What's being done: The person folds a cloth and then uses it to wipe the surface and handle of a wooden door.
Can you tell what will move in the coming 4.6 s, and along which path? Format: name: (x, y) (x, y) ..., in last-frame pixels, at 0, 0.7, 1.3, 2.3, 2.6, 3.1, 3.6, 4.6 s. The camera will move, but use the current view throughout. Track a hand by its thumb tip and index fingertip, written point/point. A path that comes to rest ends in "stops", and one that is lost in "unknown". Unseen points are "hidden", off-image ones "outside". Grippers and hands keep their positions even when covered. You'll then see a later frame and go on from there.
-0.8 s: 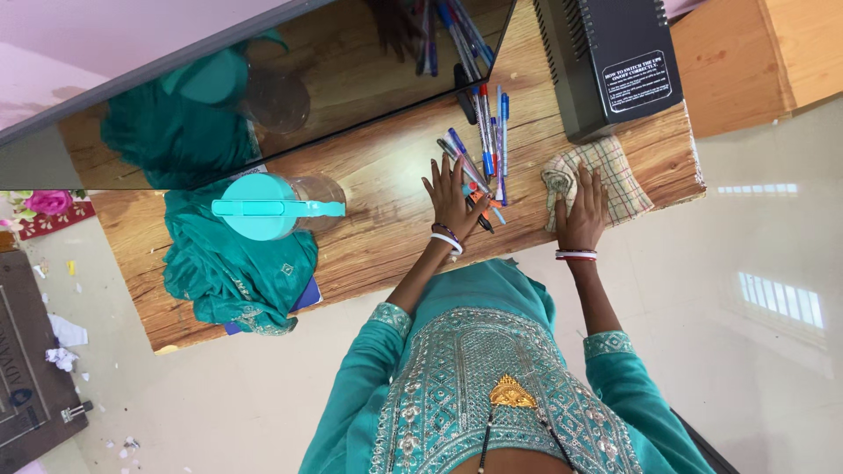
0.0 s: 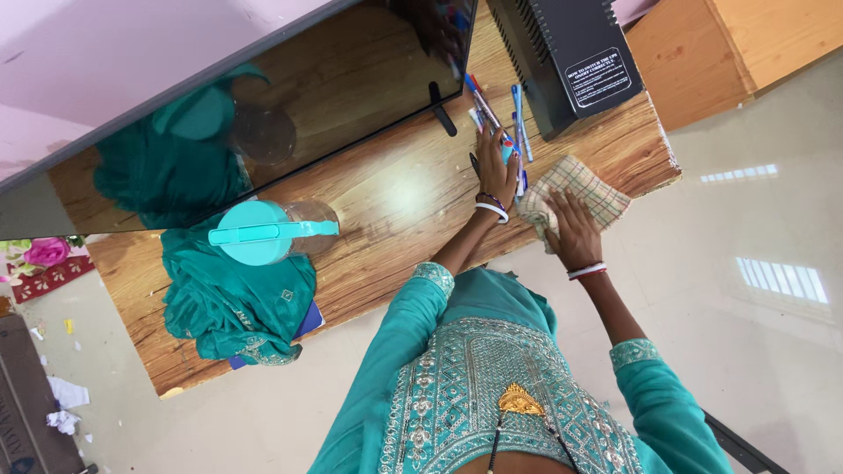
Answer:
checked beige cloth: (574, 198) (605, 185) (600, 186) (629, 172) (628, 172) (633, 151) (614, 173) (660, 68)
bunch of pens: (502, 138) (502, 140) (502, 126) (500, 119) (492, 108) (498, 101) (492, 95) (492, 95)
black UPS box: (569, 50) (569, 50) (569, 50) (569, 50) (569, 50) (569, 50) (569, 50) outside
left hand: (514, 151)/(498, 125) (528, 209)/(497, 171) (548, 208)/(567, 176) (530, 185)/(540, 173) (545, 152)/(539, 141) (516, 194)/(514, 158) (538, 208)/(560, 175) (658, 86)/(597, 73)
right hand: (546, 226)/(549, 197) (571, 197)/(587, 171) (564, 205)/(575, 177) (592, 189)/(605, 163) (590, 192)/(604, 163) (591, 173)/(606, 144) (574, 199)/(583, 168) (661, 90)/(667, 64)

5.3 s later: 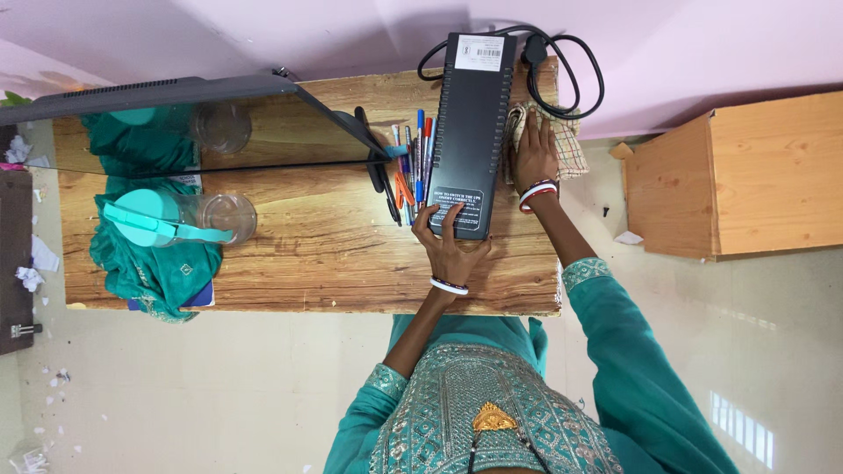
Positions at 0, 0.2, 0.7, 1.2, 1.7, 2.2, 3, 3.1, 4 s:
checked beige cloth: (547, 142) (546, 148) (544, 230) (523, 265) (517, 274) (475, 291) (541, 332) (563, 345) (783, 330)
left hand: (488, 238)/(458, 205) (487, 238)/(456, 203) (488, 238)/(456, 205) (491, 239)/(451, 204) (447, 273)/(431, 241) (419, 318)/(421, 293) (473, 320)/(477, 292) (499, 323)/(505, 294) (773, 272)/(792, 259)
right hand: (513, 148)/(528, 119) (509, 153)/(526, 122) (506, 258)/(513, 227) (482, 293)/(485, 265) (480, 301)/(483, 273) (440, 309)/(443, 282) (509, 351)/(511, 328) (541, 366)/(544, 340) (797, 330)/(794, 321)

